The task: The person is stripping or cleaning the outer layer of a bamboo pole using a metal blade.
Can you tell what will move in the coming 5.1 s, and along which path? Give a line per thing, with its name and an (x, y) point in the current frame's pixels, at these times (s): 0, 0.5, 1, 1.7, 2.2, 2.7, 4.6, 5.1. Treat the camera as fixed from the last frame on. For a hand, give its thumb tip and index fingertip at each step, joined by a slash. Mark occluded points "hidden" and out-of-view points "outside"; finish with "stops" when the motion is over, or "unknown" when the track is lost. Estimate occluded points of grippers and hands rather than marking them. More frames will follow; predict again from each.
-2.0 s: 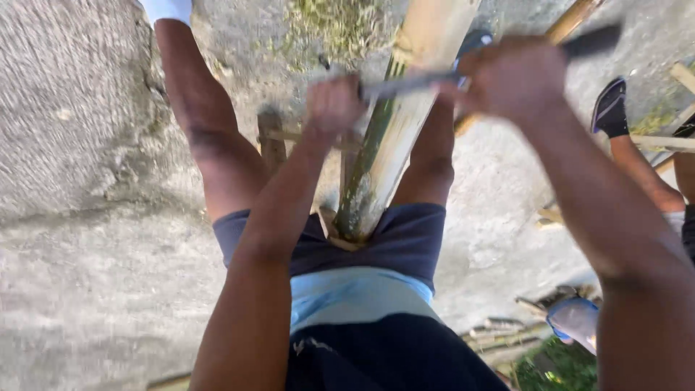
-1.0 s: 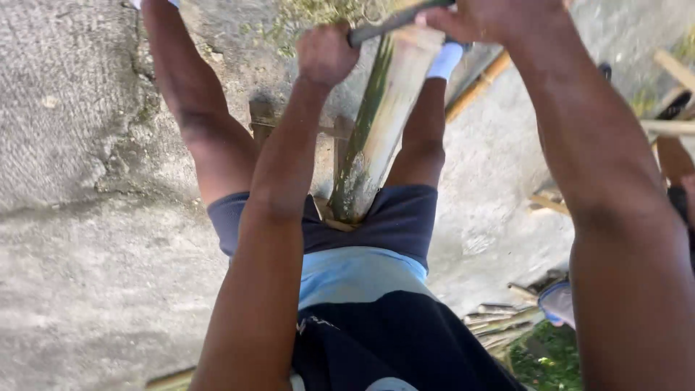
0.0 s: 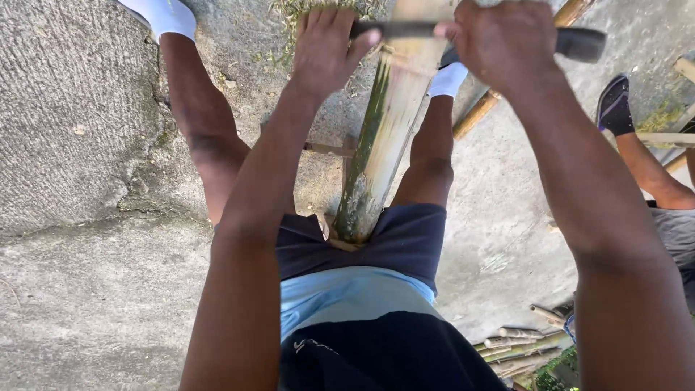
long metal knife with dark handle: (445, 32) (443, 51) (441, 55) (444, 31) (436, 14) (431, 56) hidden (416, 49)
left hand: (370, 47)/(348, 37) (381, 29)/(359, 24) unknown
right hand: (437, 39)/(470, 40) (448, 41)/(468, 46) (448, 53)/(461, 47) (444, 56)/(467, 61) (443, 46)/(470, 61) (437, 64)/(455, 71) unknown

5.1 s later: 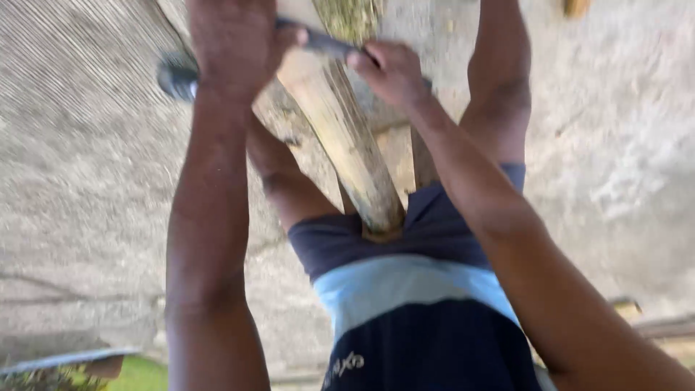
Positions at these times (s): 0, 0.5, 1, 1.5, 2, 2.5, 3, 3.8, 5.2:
long metal knife with dark handle: (326, 46) (325, 36) (326, 25) (331, 49) (319, 35) (315, 22) (319, 49) (334, 99) (332, 106)
right hand: (348, 48)/(369, 57) (348, 48)/(365, 63) (353, 50)/(363, 61) (353, 52)/(359, 61) (343, 41)/(358, 56) (345, 44)/(361, 55) (346, 48)/(363, 62) (357, 99)/(377, 108) (379, 64)/(399, 81)

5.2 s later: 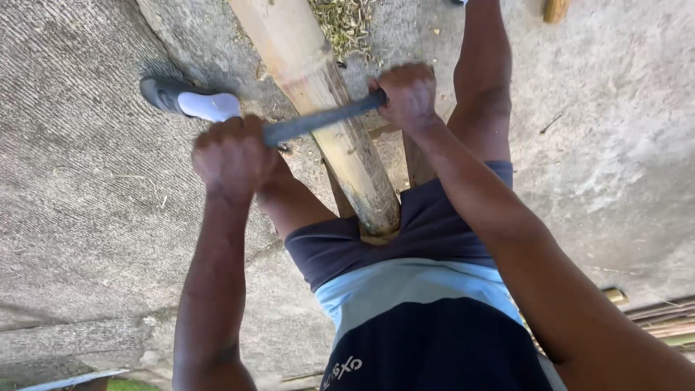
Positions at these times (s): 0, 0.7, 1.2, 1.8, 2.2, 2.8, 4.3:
long metal knife with dark handle: (324, 117) (308, 100) (319, 113) (299, 68) (305, 87) (312, 95) (295, 40)
left hand: (256, 119)/(246, 136) (229, 98)/(224, 118) (224, 104)/(225, 122) (219, 70)/(214, 99) (208, 68)/(204, 92) (261, 109)/(229, 96) (265, 58)/(224, 74)
right hand: (367, 73)/(388, 89) (357, 67)/(371, 80) (368, 88)/(381, 101) (358, 76)/(366, 80) (359, 78)/(367, 83) (351, 90)/(375, 76) (330, 40)/(356, 51)

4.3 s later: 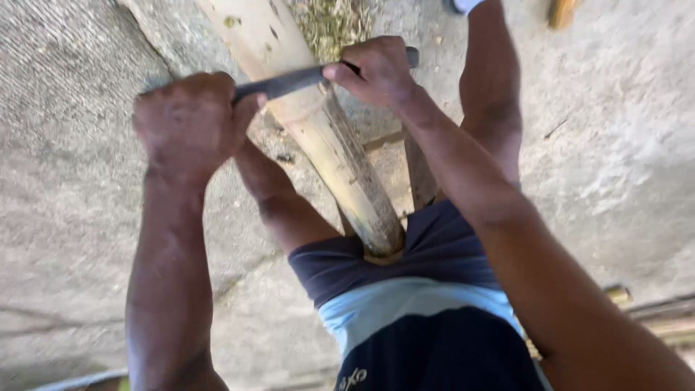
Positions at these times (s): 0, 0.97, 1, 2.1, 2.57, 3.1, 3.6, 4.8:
long metal knife with dark handle: (293, 81) (307, 91) (304, 86) (289, 78) (292, 82) (342, 192) (372, 258) (294, 64)
left hand: (262, 104)/(220, 123) (269, 94)/(230, 101) (270, 93)/(229, 102) (255, 108)/(213, 114) (255, 102)/(219, 104) (317, 212)/(290, 211) (340, 270)/(324, 263) (239, 97)/(223, 94)
right hand: (330, 80)/(357, 85) (344, 74)/(358, 85) (342, 74)/(357, 86) (330, 75)/(354, 87) (338, 75)/(362, 83) (365, 190)/(400, 187) (402, 265)/(424, 244) (351, 30)/(369, 27)

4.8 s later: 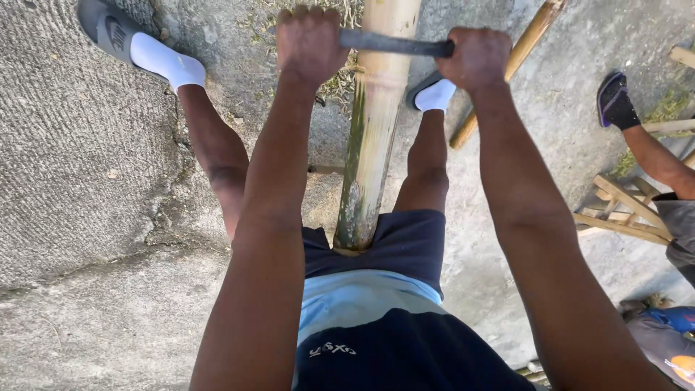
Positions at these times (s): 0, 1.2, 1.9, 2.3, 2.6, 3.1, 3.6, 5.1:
long metal knife with dark handle: (396, 45) (368, 205) (409, 26) (399, 7) (413, 15) (412, 10) outside (376, 120)
thick partly peeled bamboo pole: (372, 125) (372, 125) (383, 55) (370, 65) (367, 79) (371, 70) (367, 60) (368, 99)
small tan pad: (349, 252) (349, 252) (349, 252) (349, 252) (349, 252) (358, 224) (337, 234) (357, 221)
left hand: (341, 41)/(328, 30) (321, 188)/(324, 173) (343, 119)/(352, 124) (335, 115)/(358, 122) (331, 116)/(355, 132) (364, 219)/(341, 222) (330, 237)/(320, 237) (342, 121)/(333, 109)
right hand: (439, 49)/(451, 53) (382, 225)/(398, 208) (388, 85)/(406, 81) (386, 59)/(387, 56) (398, 59)/(381, 68) (387, 63)/(397, 41) (383, 52)/(383, 35) (399, 132)/(407, 127)

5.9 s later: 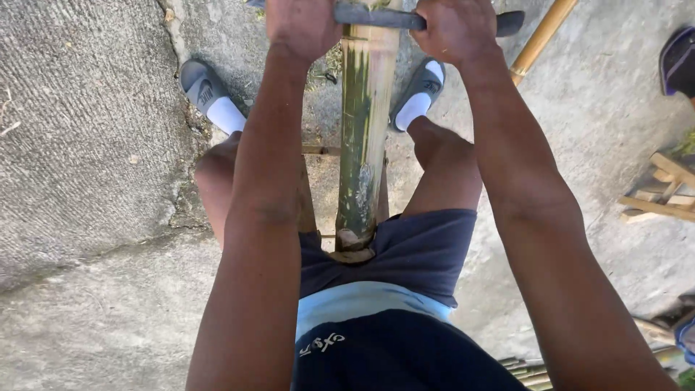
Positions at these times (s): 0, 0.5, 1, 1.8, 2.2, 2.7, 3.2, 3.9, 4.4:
long metal knife with dark handle: (386, 18) (377, 138) (379, 139) (381, 3) (387, 159) (390, 141) (391, 48) (390, 137) hidden
left hand: (333, 18)/(322, 15) (338, 133)/(324, 137) (332, 131)/(328, 129) (333, 23)/(322, 2) (339, 145)/(327, 144) (337, 130)/(327, 140) (326, 47)/(320, 50) (339, 128)/(328, 138) unknown
right hand: (411, 37)/(420, 25) (401, 148)/(406, 145) (408, 146)/(414, 140) (415, 37)/(428, 22) (414, 165)/(446, 151) (413, 151)/(449, 141) (423, 64)/(460, 55) (414, 149)/(456, 140) unknown

